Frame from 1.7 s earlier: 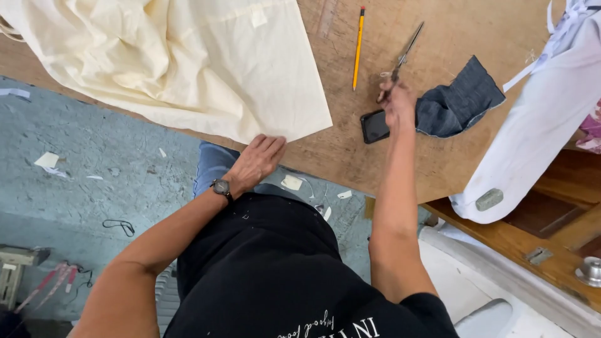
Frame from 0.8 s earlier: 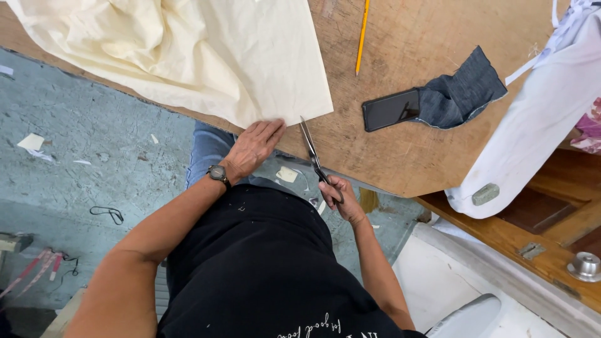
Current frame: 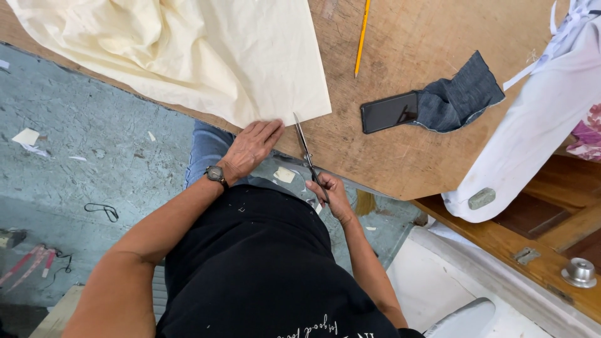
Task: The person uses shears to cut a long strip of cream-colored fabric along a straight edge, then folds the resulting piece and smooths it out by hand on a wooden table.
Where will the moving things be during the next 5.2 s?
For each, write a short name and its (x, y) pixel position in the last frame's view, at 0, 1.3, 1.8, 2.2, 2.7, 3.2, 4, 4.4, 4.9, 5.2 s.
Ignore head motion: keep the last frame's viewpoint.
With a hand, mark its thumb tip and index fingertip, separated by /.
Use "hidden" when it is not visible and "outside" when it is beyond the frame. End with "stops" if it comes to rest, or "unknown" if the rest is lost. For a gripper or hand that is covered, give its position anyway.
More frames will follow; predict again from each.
metal shears with black handles: (308, 158) (308, 156) (308, 156) (307, 157) (307, 152) (306, 150) (303, 142) (303, 140) (304, 138) (302, 133)
left hand: (274, 137)/(283, 127) (274, 138)/(283, 126) (274, 138)/(284, 126) (274, 137)/(283, 127) (274, 137)/(283, 126) (274, 137)/(283, 126) (274, 136)/(283, 126) (274, 136)/(283, 125) (284, 101)/(285, 73) (279, 113)/(272, 57)
right hand: (307, 182)/(317, 191) (307, 180)/(318, 189) (304, 179)/(316, 189) (303, 182)/(316, 191) (303, 175)/(316, 187) (301, 173)/(316, 185) (298, 167)/(311, 178) (297, 165)/(310, 176) (298, 162)/(311, 174) (297, 158)/(310, 169)

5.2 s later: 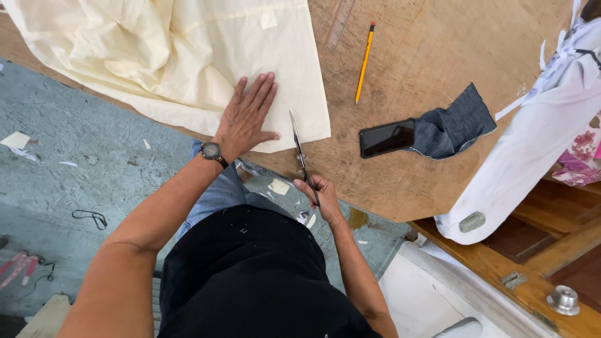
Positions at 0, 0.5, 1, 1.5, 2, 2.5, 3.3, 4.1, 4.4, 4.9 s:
metal shears with black handles: (300, 157) (301, 156) (299, 146) (298, 144) (297, 140) (295, 127) (294, 120) (291, 111) (291, 107) (289, 101)
right hand: (295, 182)/(308, 192) (294, 182)/(307, 192) (293, 171)/(305, 182) (292, 169)/(306, 181) (289, 166)/(303, 175) (288, 153)/(302, 166) (286, 145)/(301, 158) (283, 139)/(298, 152) (283, 132)/(298, 147) (281, 128)/(296, 142)

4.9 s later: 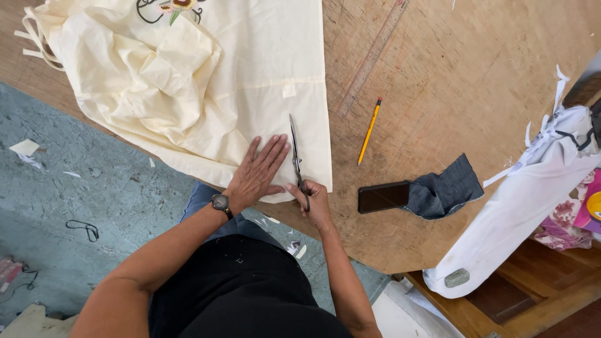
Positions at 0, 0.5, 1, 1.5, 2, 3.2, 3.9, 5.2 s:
metal shears with black handles: (297, 161) (296, 152) (295, 145) (295, 144) (296, 143) (293, 127) (291, 121) (290, 109)
left hand: (285, 189)/(291, 145) (285, 190)/(291, 145) (285, 190)/(291, 145) (289, 168)/(289, 139) (268, 98)/(278, 83) (268, 100)/(277, 82) (268, 100)/(277, 80) (261, 50)/(269, 34)
right hand: (287, 185)/(299, 198) (285, 176)/(299, 190) (285, 168)/(299, 182) (285, 169)/(298, 182) (286, 169)/(301, 183) (283, 151)/(297, 166) (281, 144)/(294, 160) (277, 132)/(292, 148)

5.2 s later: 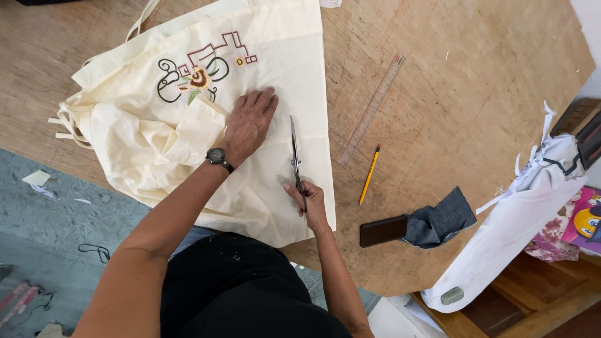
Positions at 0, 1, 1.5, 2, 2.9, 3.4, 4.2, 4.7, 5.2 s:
metal shears with black handles: (296, 162) (294, 151) (293, 139) (293, 130) (292, 118) (292, 118) (291, 105) (291, 106) (290, 95)
left hand: (268, 113)/(275, 99) (268, 115)/(276, 98) (267, 115)/(276, 97) (268, 116)/(278, 96) (268, 116)/(279, 97) (260, 58)/(269, 39) stops
right hand: (284, 185)/(298, 199) (283, 176)/(297, 188) (283, 163)/(296, 177) (282, 154)/(296, 169) (281, 143)/(295, 156) (281, 143)/(295, 157) (282, 129)/(295, 144) (280, 133)/(294, 146) (280, 120)/(294, 136)

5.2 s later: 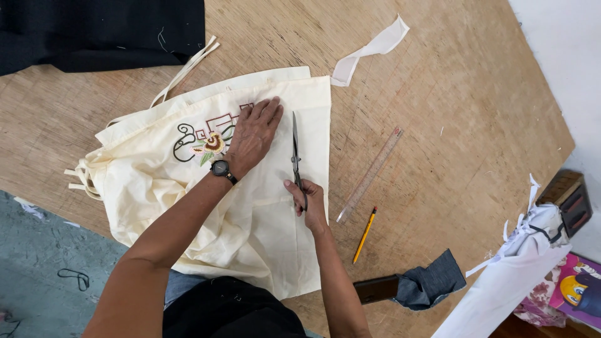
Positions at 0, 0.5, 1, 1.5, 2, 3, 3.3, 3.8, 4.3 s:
metal shears with black handles: (296, 159) (294, 158) (295, 151) (295, 149) (294, 151) (297, 141) (295, 141) (295, 142) (295, 132)
left hand: (270, 127)/(281, 109) (270, 128)/(281, 110) (270, 128)/(281, 109) (271, 127)/(282, 109) (274, 107)/(282, 94) stops
right hand: (284, 182)/(296, 197) (282, 182)/(294, 198) (283, 173)/(295, 190) (281, 172)/(294, 187) (281, 175)/(294, 189) (284, 162)/(297, 179) (283, 163)/(296, 179) (282, 164)/(295, 181) (282, 154)/(296, 171)

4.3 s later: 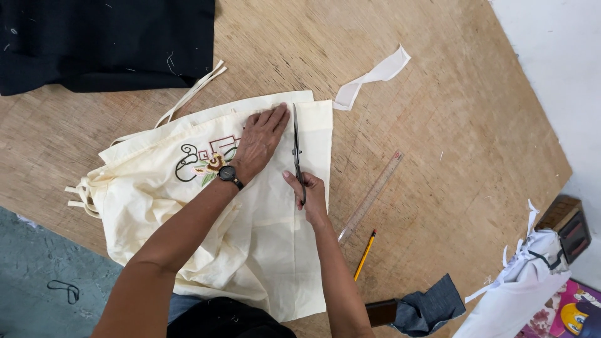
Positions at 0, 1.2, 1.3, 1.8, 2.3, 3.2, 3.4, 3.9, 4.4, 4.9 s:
metal shears with black handles: (297, 152) (297, 159) (298, 159) (298, 157) (298, 154) (296, 155) (293, 158) (353, 195) (362, 247) (362, 243)
cream embroidered fabric garment: (223, 216) (223, 216) (219, 214) (220, 212) (221, 209) (220, 210) (220, 210) (214, 214) (214, 214) (202, 227)
long cream fabric strip: hidden hidden hidden hidden hidden (314, 214) (314, 214) (310, 211) (359, 162) (341, 171)
left hand: (277, 131)/(288, 114) (293, 114)/(298, 98) (293, 112)/(298, 94) (291, 118)/(294, 97) (291, 119)/(293, 96) (288, 122)/(288, 99) (287, 123)/(287, 101) (319, 139)/(309, 110) (335, 103)/(325, 54) (193, 242)/(193, 236)
right hand: (283, 173)/(297, 191) (284, 184)/(298, 199) (285, 184)/(300, 199) (286, 183)/(299, 197) (282, 185)/(297, 196) (281, 183)/(297, 197) (279, 185)/(295, 197) (331, 210)/(332, 228) (344, 251)/(346, 268) (341, 253)/(350, 255)

